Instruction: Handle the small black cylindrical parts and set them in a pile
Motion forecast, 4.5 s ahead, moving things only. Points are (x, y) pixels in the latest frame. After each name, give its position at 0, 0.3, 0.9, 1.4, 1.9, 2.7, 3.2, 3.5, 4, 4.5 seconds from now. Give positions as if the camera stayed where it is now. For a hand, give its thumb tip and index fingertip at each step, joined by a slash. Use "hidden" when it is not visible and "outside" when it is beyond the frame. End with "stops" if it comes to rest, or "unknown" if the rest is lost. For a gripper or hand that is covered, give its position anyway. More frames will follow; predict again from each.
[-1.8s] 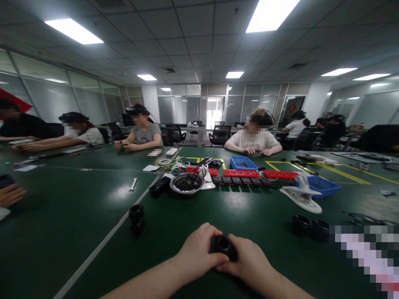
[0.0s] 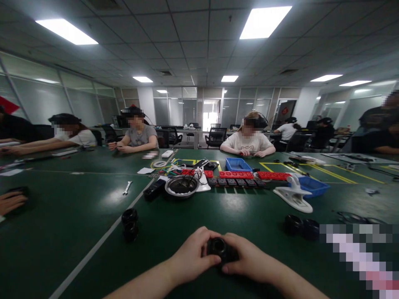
left hand: (217, 262)/(223, 241) (219, 262)/(221, 242) (219, 267)/(225, 245) (219, 260)/(221, 242) (218, 253)/(219, 236) (221, 263)/(221, 242) (219, 276)/(226, 249) (219, 262)/(221, 240) (220, 268)/(225, 244) (219, 269)/(226, 244)
right hand: (226, 274)/(216, 248) (221, 267)/(222, 251) (227, 275)/(221, 254) (226, 272)/(214, 239) (214, 261)/(219, 241) (216, 266)/(221, 248) (227, 280)/(222, 259) (216, 264)/(222, 252) (224, 272)/(220, 253) (227, 273)/(217, 257)

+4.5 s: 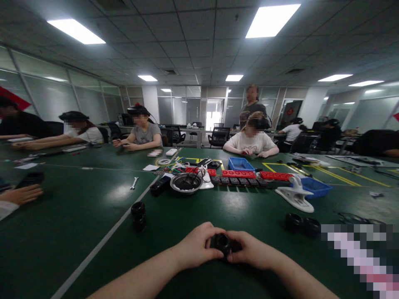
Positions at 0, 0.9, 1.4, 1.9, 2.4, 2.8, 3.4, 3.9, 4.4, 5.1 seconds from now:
left hand: (221, 258)/(228, 236) (223, 262)/(228, 238) (223, 259)/(229, 234) (223, 255)/(228, 237) (220, 251)/(226, 233) (222, 251)/(224, 233) (221, 254)/(226, 237) (220, 251)/(226, 233) (221, 249)/(220, 233) (220, 251)/(221, 235)
right hand: (229, 262)/(220, 248) (226, 265)/(223, 247) (225, 265)/(220, 239) (227, 264)/(223, 245) (224, 262)/(219, 234) (221, 257)/(225, 244) (226, 261)/(223, 246) (227, 262)/(219, 243) (218, 256)/(225, 241) (219, 258)/(225, 243)

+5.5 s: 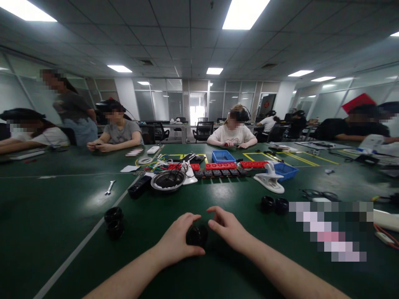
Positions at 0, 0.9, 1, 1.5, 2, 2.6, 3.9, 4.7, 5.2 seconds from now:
black threaded cylindrical fitting: (197, 235) (198, 237) (199, 236) (196, 228) (194, 228) (239, 239) (272, 214) stops
black ring nut: (200, 234) (203, 230) (204, 232) (216, 211) (211, 211) (211, 211) (302, 202) (278, 211) (279, 206)
left hand: (203, 253)/(202, 220) (204, 244)/(198, 239) (203, 245)/(197, 239) (202, 237)/(196, 228) (199, 246)/(195, 224) (201, 259)/(203, 235) (201, 247)/(204, 234) (201, 246)/(204, 233) (196, 236)/(195, 223)
right hand: (205, 226)/(206, 213) (202, 234)/(201, 226) (198, 248)/(202, 227) (215, 215)/(216, 201) (218, 213)/(223, 195) (238, 248)/(238, 235) (280, 217)/(284, 206) (271, 212)/(280, 208) (222, 232)/(221, 209)

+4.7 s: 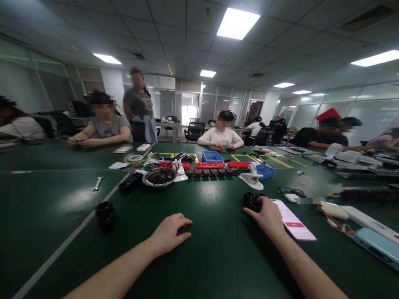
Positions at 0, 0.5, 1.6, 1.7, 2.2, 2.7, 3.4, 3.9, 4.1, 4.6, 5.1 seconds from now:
black cylindrical fitting with nut: (104, 211) (104, 211) (178, 214) (190, 233) (192, 223) (191, 223) (190, 223) (190, 221) (191, 222) (190, 218) (190, 219)
left hand: (192, 234)/(195, 224) (188, 225)/(186, 214) (179, 221)/(178, 207) (194, 246)/(199, 220) (193, 236)/(196, 215) (193, 232)/(190, 215) (191, 236)/(187, 216) (190, 234)/(193, 214) (191, 234)/(190, 214) (191, 230)/(190, 210) (191, 228)/(186, 214)
right hand: (252, 205)/(259, 201) (210, 222)/(210, 203) (207, 230)/(207, 216) (206, 232)/(203, 220) (197, 236)/(192, 225) (191, 227)/(191, 222) (188, 234)/(193, 223) (196, 234)/(190, 223) (192, 233)/(193, 223) (193, 230)/(187, 220) (187, 231)/(192, 222)

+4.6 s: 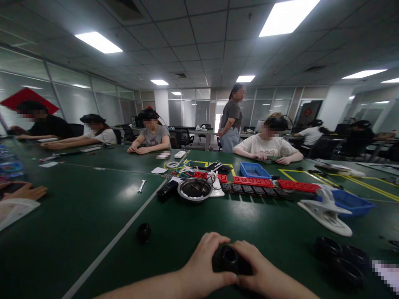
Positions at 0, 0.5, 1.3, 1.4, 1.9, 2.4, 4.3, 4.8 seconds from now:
left hand: (233, 280)/(230, 246) (232, 275)/(225, 250) (230, 270)/(226, 247) (230, 270)/(228, 246) (232, 276)/(231, 251) (231, 273)/(231, 245) stops
right hand: (236, 280)/(226, 258) (226, 276)/(232, 262) (228, 270)/(231, 261) (227, 275)/(228, 256) (231, 277)/(236, 265) (233, 278)/(229, 262) (233, 269)/(237, 243) unknown

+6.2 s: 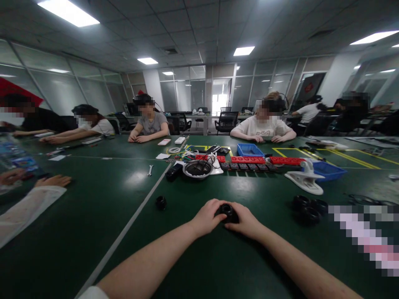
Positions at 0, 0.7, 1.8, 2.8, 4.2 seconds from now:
left hand: (226, 217)/(228, 205) (228, 221)/(226, 206) (228, 226)/(230, 214) (228, 224)/(224, 214) (228, 226)/(225, 211)
right hand: (227, 225)/(224, 209) (226, 225)/(224, 212) (230, 231)/(232, 223) (224, 228)/(228, 218) (225, 229)/(227, 215)

